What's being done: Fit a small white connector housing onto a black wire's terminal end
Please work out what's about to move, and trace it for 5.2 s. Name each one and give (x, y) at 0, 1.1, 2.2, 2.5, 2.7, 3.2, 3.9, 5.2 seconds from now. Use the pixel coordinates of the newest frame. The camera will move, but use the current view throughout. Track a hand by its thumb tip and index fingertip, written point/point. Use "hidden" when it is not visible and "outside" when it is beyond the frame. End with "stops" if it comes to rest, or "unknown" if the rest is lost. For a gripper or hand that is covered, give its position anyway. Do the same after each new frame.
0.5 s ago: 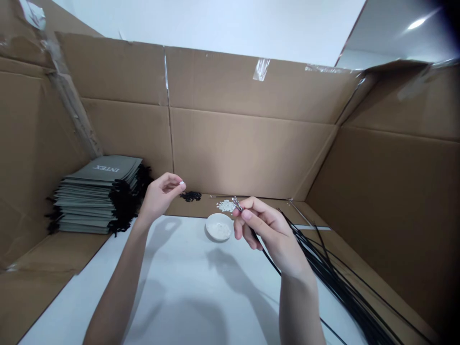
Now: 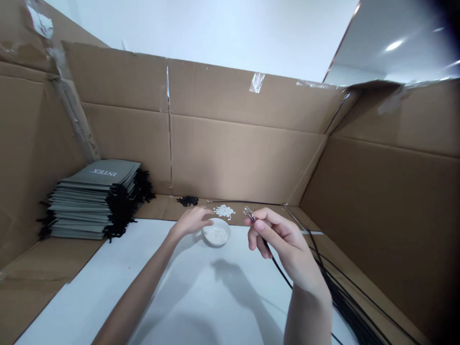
black wire with terminal ends: (275, 264) (238, 261) (290, 289) (283, 279) (278, 274) (216, 218) (214, 217) (240, 242)
left hand: (214, 220)/(212, 220) (204, 217)/(209, 209) (206, 221)/(217, 213) (204, 224)/(217, 215) (204, 224)/(218, 217) (206, 219)/(205, 220) (203, 215)/(208, 216) (210, 217)/(209, 217)
right hand: (256, 218)/(247, 228) (216, 209)/(210, 225) (214, 221)/(210, 231) (209, 228)/(207, 232) (209, 223)/(206, 226) (210, 220)/(213, 224) (209, 219)/(208, 223) (223, 212)/(228, 227)

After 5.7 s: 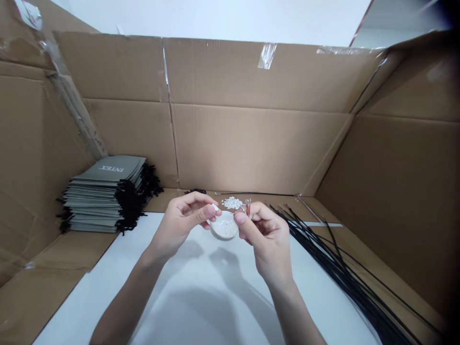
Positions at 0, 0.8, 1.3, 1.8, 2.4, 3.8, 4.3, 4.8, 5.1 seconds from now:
black wire with terminal ends: (247, 210) (237, 214) (236, 217) (235, 218) (235, 214) (235, 219) stops
small white connector housing: (216, 208) (220, 219) (220, 219) (220, 220) (223, 218) (225, 222) stops
left hand: (220, 205)/(218, 206) (227, 220)/(221, 218) (227, 216)/(220, 218) (226, 214)/(219, 223) (229, 216)/(221, 222) (231, 217)/(222, 225) stops
right hand: (235, 212)/(240, 227) (226, 217)/(233, 236) (223, 218)/(235, 238) (222, 221)/(238, 239) (226, 219)/(232, 235) (225, 223)/(229, 237) (222, 226)/(228, 240) (220, 228)/(225, 237) (222, 227)/(228, 239)

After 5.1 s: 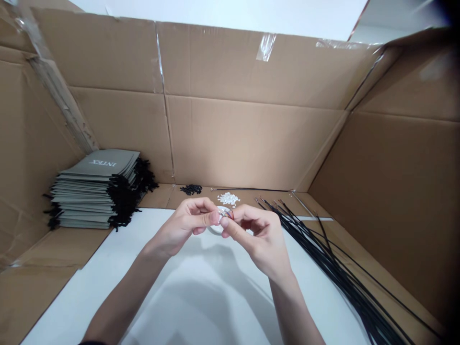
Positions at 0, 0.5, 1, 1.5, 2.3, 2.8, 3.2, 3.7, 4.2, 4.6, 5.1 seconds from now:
black wire with terminal ends: (231, 215) (235, 204) (222, 212) (219, 213) (224, 209) (245, 248) (248, 252) (246, 247) (242, 244) (229, 224) (228, 220)
small white connector housing: (220, 218) (225, 210) (215, 220) (213, 216) (218, 213) (218, 227) (221, 231) (221, 231) (221, 229) (219, 226) (218, 222)
left hand: (226, 212)/(214, 221) (227, 207)/(218, 205) (218, 222)/(221, 207) (221, 221)/(211, 217) (221, 213)/(212, 217) (221, 220)/(216, 224) (224, 225)/(216, 231) (226, 225)/(216, 231) (225, 225)/(216, 228) (223, 224)/(214, 225) (225, 222)/(214, 222)
right hand: (218, 222)/(224, 234) (223, 209)/(227, 223) (214, 219)/(216, 229) (209, 224)/(218, 220) (223, 209)/(225, 219) (228, 229)/(234, 240) (232, 233)/(237, 245) (231, 232)/(241, 242) (229, 231)/(237, 242) (224, 227)/(230, 237) (222, 223)/(228, 234)

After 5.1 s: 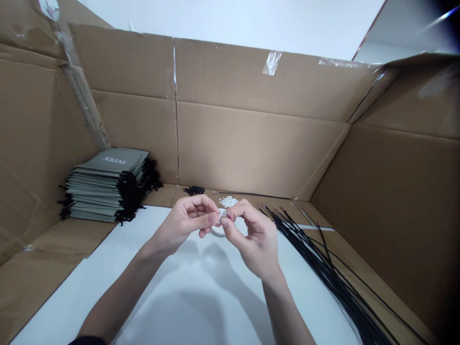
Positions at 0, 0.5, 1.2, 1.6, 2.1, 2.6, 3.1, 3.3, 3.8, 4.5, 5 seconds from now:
black wire with terminal ends: (229, 216) (238, 245) (225, 212) (222, 212) (238, 247) (221, 215) (224, 216) (228, 214) (222, 226) (238, 245) (240, 250)
small white connector housing: (220, 217) (218, 224) (217, 214) (216, 218) (217, 218) (216, 214) (215, 217) (217, 215) (215, 228) (223, 219) (223, 221)
left hand: (226, 216)/(216, 218) (222, 221)/(224, 208) (224, 216)/(218, 215) (218, 209)/(216, 219) (217, 212)/(218, 219) (213, 209)/(210, 220) (218, 210)/(209, 227) (220, 211)/(213, 226) (217, 221)/(211, 233) (227, 216)/(222, 218) (227, 218)/(223, 217)
right hand: (224, 218)/(228, 228) (221, 215)/(223, 229) (223, 212)/(224, 222) (222, 213)/(223, 224) (221, 213)/(222, 227) (220, 210)/(223, 221) (218, 217)/(222, 226) (221, 217)/(222, 222) (218, 225)/(220, 231) (229, 211)/(230, 217) (229, 216)/(230, 224)

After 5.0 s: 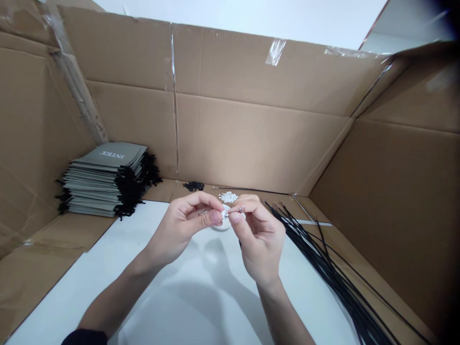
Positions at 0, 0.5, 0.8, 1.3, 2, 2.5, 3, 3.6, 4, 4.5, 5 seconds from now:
black wire with terminal ends: (240, 244) (240, 245) (240, 245) (237, 212) (223, 212) (237, 253) (237, 258) (238, 262) (240, 261) (244, 255) (245, 256)
small white connector housing: (224, 216) (223, 216) (223, 216) (223, 215) (216, 211) (216, 211) (213, 221) (213, 219) (217, 224) (219, 221) (220, 213)
left hand: (227, 213)/(223, 211) (226, 212)/(222, 215) (225, 213)/(220, 216) (226, 212)/(222, 213) (224, 210)/(198, 206) (220, 210)/(194, 201) (221, 220)/(190, 207) (218, 218)/(195, 202) (224, 224)/(201, 206) (227, 224)/(203, 207) (223, 210)/(211, 212)
right hand: (229, 211)/(230, 219) (229, 212)/(231, 220) (229, 213)/(232, 221) (229, 212)/(231, 220) (222, 212)/(218, 217) (219, 211)/(220, 217) (211, 221)/(219, 226) (215, 222)/(218, 219) (217, 225)/(222, 223) (217, 224)/(225, 225) (222, 215)/(226, 215)

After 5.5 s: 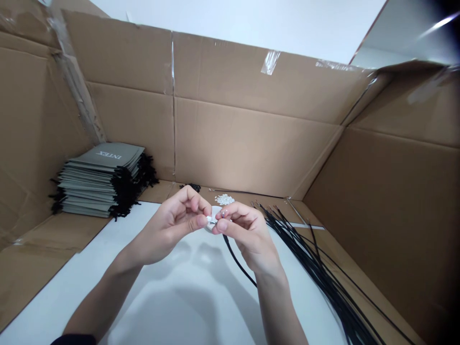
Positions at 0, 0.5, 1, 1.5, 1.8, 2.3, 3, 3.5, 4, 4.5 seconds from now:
black wire with terminal ends: (236, 261) (234, 250) (235, 242) (234, 251) (234, 252) (232, 253) (230, 238) (232, 253) (256, 278) (255, 280)
small white connector housing: (210, 219) (216, 208) (216, 207) (209, 217) (208, 218) (208, 217) (213, 209) (211, 209) (208, 220) (208, 221)
left hand: (210, 215)/(196, 215) (212, 215)/(221, 215) (216, 220)/(221, 221) (211, 209)/(214, 206) (209, 210)/(213, 208) (205, 209)/(216, 205) (205, 209)/(210, 211) (205, 209)/(208, 211) (203, 211)/(208, 214) (204, 218)/(205, 226)
right hand: (215, 223)/(220, 220) (220, 209)/(222, 208) (224, 204)/(225, 205) (212, 213)/(212, 215) (210, 216)/(213, 211) (211, 217)/(215, 208) (214, 209)/(219, 202) (211, 211)/(218, 198) (212, 220)/(215, 206) (211, 221)/(213, 206)

